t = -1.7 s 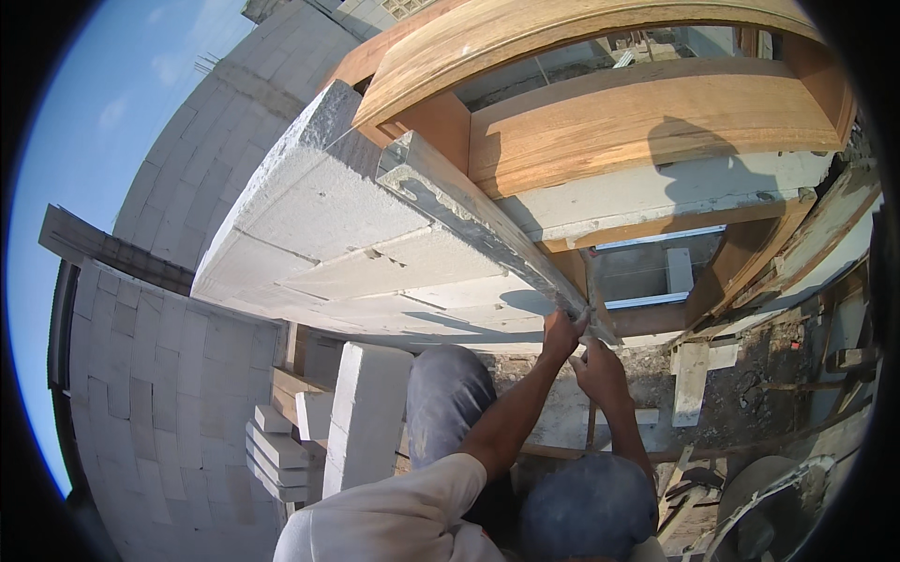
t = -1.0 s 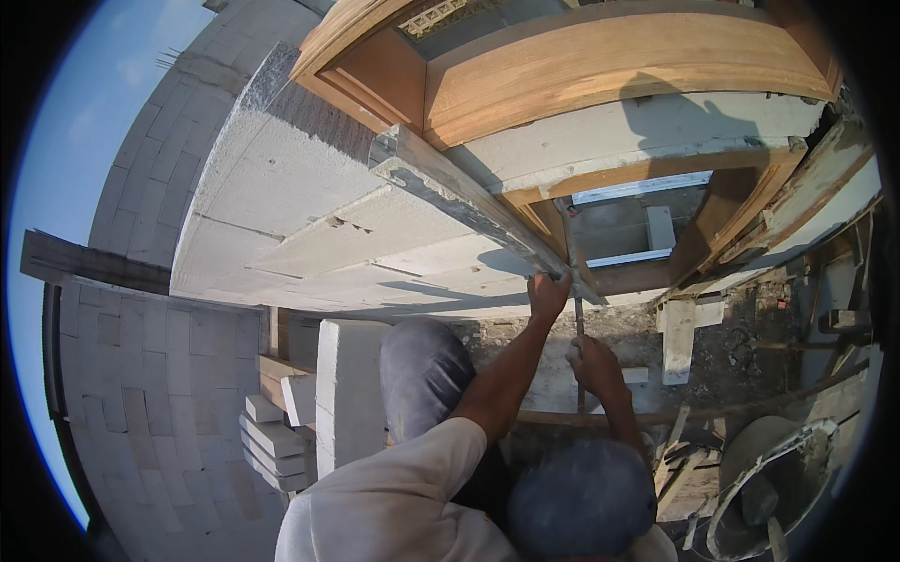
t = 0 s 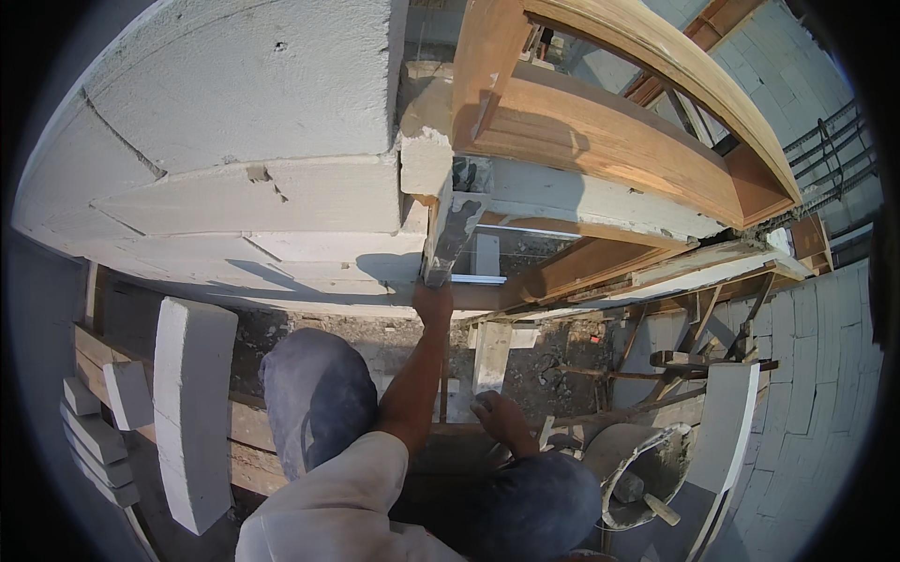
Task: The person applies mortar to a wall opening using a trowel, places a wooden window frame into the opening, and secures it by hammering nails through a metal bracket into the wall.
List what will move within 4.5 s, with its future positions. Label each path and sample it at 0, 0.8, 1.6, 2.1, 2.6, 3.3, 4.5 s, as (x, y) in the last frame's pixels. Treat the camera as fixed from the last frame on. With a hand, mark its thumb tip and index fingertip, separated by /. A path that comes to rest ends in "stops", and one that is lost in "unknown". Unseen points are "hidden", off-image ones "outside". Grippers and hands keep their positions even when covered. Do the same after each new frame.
long metal straightedge: (450, 242) (529, 213) (445, 205) (693, 273) (773, 374) (701, 349) (427, 223)
left hand: (445, 278)/(430, 278) (474, 260)/(448, 258) (454, 288)/(433, 262) (698, 325)/(676, 205) (607, 432)/(618, 307) (682, 410)/(693, 314) (433, 239)/(398, 225)

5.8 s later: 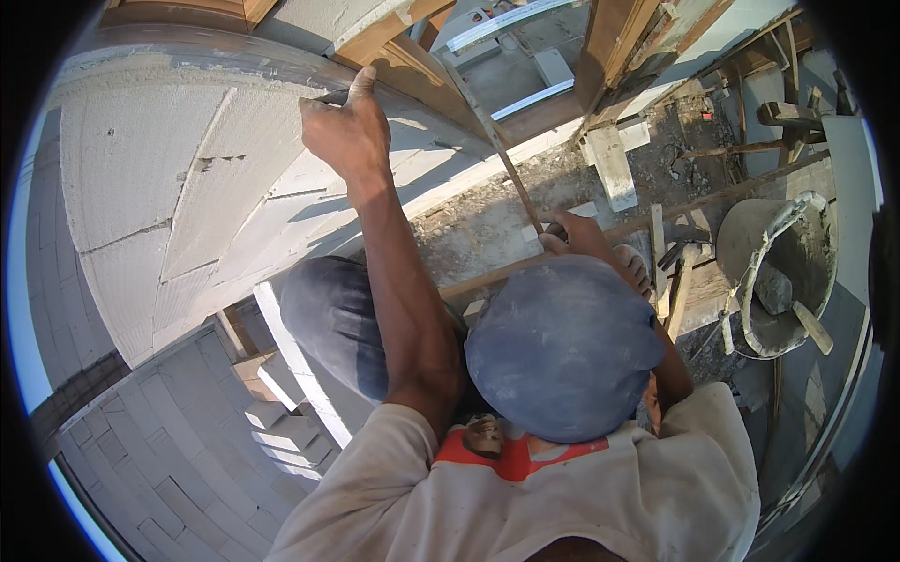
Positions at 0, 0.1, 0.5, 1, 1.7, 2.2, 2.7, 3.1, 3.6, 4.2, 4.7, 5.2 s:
long metal straightedge: (316, 77) (312, 78) (281, 68) (275, 57) (310, 65) (309, 82) (284, 77) (298, 47) (296, 44) (299, 41) (293, 47) (294, 52)
claw hammer with wooden handle: (683, 281) (683, 281) (683, 281) (683, 281) (683, 281) (684, 288) (710, 181) hidden hidden hidden hidden hidden
left hand: (376, 73)/(339, 94) (369, 76)/(335, 94) (388, 83)/(354, 101) (383, 77)/(348, 88) (389, 72)/(353, 88) (379, 73)/(342, 97) (377, 83)/(340, 97) (390, 72)/(342, 87) (392, 71)/(354, 85) (396, 71)/(354, 80) (391, 74)/(352, 83) (389, 77)/(352, 85)
right hand: (543, 243)/(544, 224) (538, 242)/(540, 223) (537, 248)/(536, 229) (538, 201)/(538, 183) (684, 296)/(705, 280) (666, 301)/(691, 291) (684, 183)/(706, 159) unknown

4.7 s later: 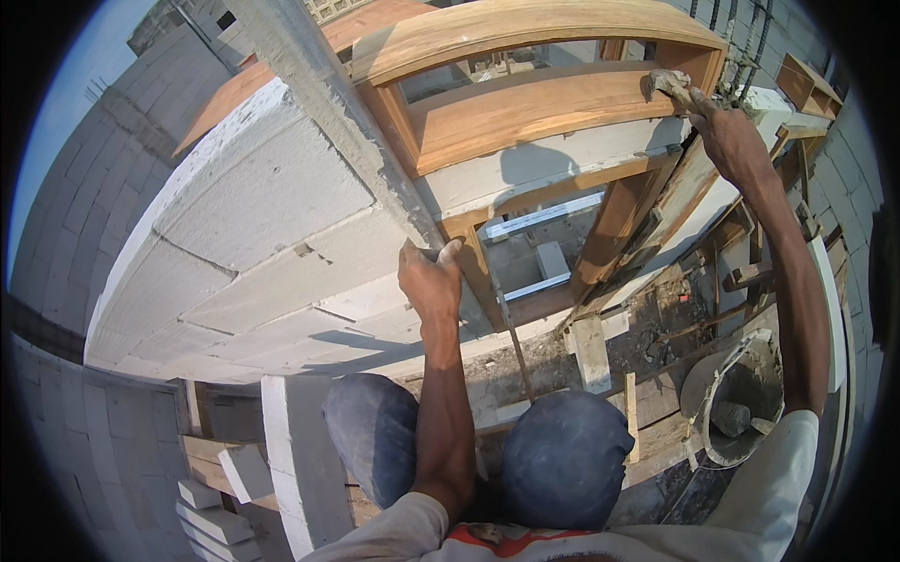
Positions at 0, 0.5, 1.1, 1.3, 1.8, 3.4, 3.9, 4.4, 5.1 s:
long metal straightedge: (394, 194) (392, 198) (388, 199) (390, 196) (388, 214) (630, 272) (721, 272) (670, 243) (684, 184)
claw hammer with wooden handle: (692, 103) (683, 101) (668, 103) (682, 100) (693, 258) hidden (649, 416) stops
left hand: (456, 246)/(426, 243) (454, 248)/(425, 244) (450, 249)/(419, 245) (451, 244)/(425, 246) (443, 260)/(418, 255) (697, 272)/(678, 166) (708, 324)/(677, 290) (606, 304)/(593, 274) (574, 353)/(565, 335)
right hand: (697, 115)/(696, 91) (691, 113)/(692, 92) (686, 116)/(686, 98) (690, 112)/(690, 90) (678, 268)/(668, 280) (639, 221)/(637, 169) unknown

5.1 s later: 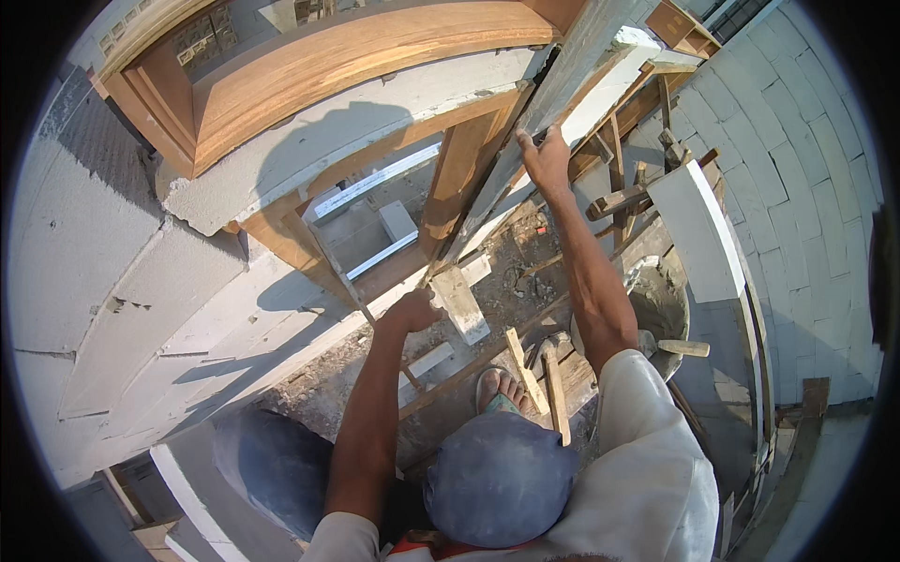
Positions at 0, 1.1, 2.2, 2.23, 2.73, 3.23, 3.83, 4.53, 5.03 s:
long metal straightedge: (541, 119) (526, 110) (511, 104) (511, 105) (507, 112) (496, 124) (495, 150) (510, 123) (518, 86)
claw hammer with wooden handle: (554, 382) (554, 382) hidden hidden hidden hidden (541, 386) (537, 296) (568, 110)
left hand: (445, 318)/(430, 300) (451, 285)/(444, 269) (479, 62)/(464, 3) (484, 62)/(476, 4) (490, 170)/(457, 145) (487, 145)/(456, 108) (506, 149)/(464, 105) (515, 153)/(463, 116) (502, 143)/(469, 113)
right hand: (520, 132)/(540, 134) (507, 131)/(523, 129) (500, 132)/(515, 130) (499, 132)/(515, 129) (495, 131)/(513, 127) (493, 139)/(511, 134) (535, 403)/(556, 378) (533, 308)/(517, 318) (537, 139)/(513, 154)

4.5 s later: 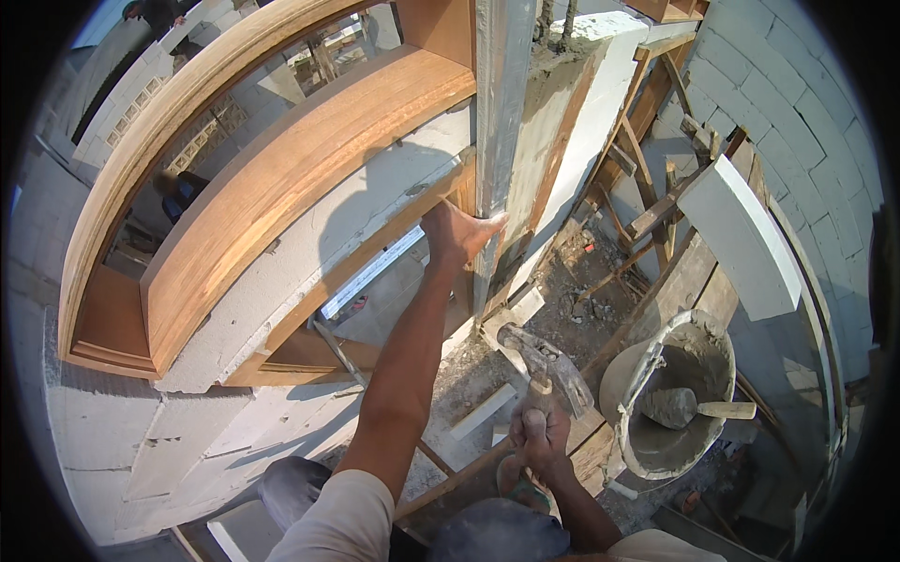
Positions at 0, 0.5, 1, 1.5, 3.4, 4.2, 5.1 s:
long metal straightedge: (494, 183) (492, 135) (500, 101) (504, 103) (500, 158) (479, 188) (496, 188)
claw hammer with wooden handle: (540, 396) (504, 205) (487, 189) (489, 193) (547, 421) (583, 465) (583, 473)
left hand: (506, 219)/(440, 188) (490, 209)/(447, 183) (475, 203)/(446, 191) (476, 203)/(446, 190) (499, 219)/(447, 190) (498, 219)/(430, 191) (506, 212)/(431, 176)
right hand: (533, 413)/(523, 417) (496, 230)/(477, 249) (485, 211)/(469, 233) (478, 216)/(465, 238) (533, 415)/(529, 419) (583, 477)/(605, 467) (499, 324)/(523, 291)

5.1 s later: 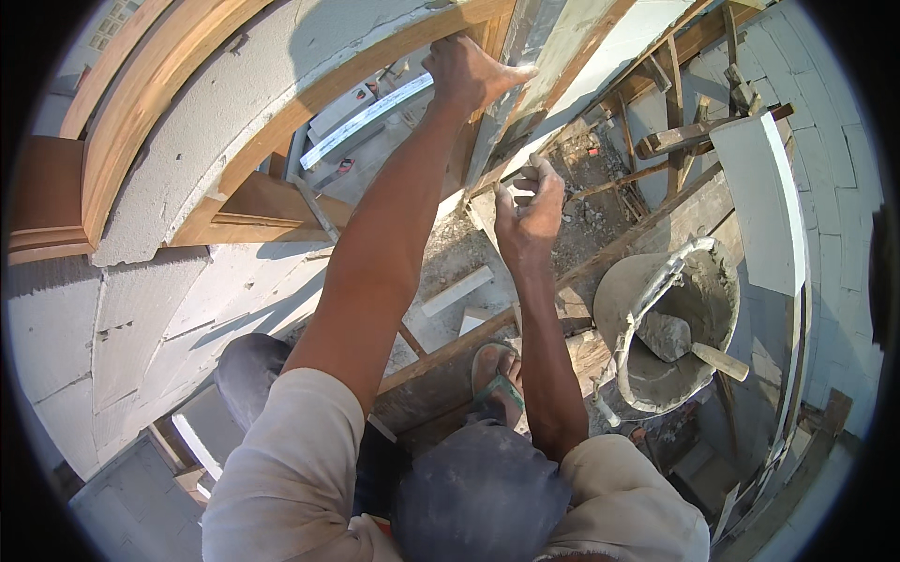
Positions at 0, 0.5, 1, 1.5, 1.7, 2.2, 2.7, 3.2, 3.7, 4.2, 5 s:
long metal straightedge: (523, 49) (538, 23) (542, 25) (540, 41) (517, 75) (513, 82) (532, 52) (529, 50) (521, 63) (511, 74) (514, 68)
left hand: (529, 76)/(448, 24) (511, 90)/(444, 43) (441, 206)/(394, 178) (458, 217)/(439, 189) (472, 243)/(461, 218) (498, 275)/(491, 253) (488, 281)/(484, 260) (481, 284)/(480, 260) (477, 281)/(473, 259) (474, 280)/(471, 259) (469, 268)/(465, 249)
right hand: (501, 193)/(536, 162) (516, 36)/(543, 39) (516, 44)/(541, 41) (530, 28)/(563, 26) (510, 60)/(540, 58) (497, 93)/(522, 87) (497, 80)/(528, 86) (504, 73)/(534, 74) (501, 92)/(525, 87) (497, 96)/(519, 86) (502, 92)/(523, 78)

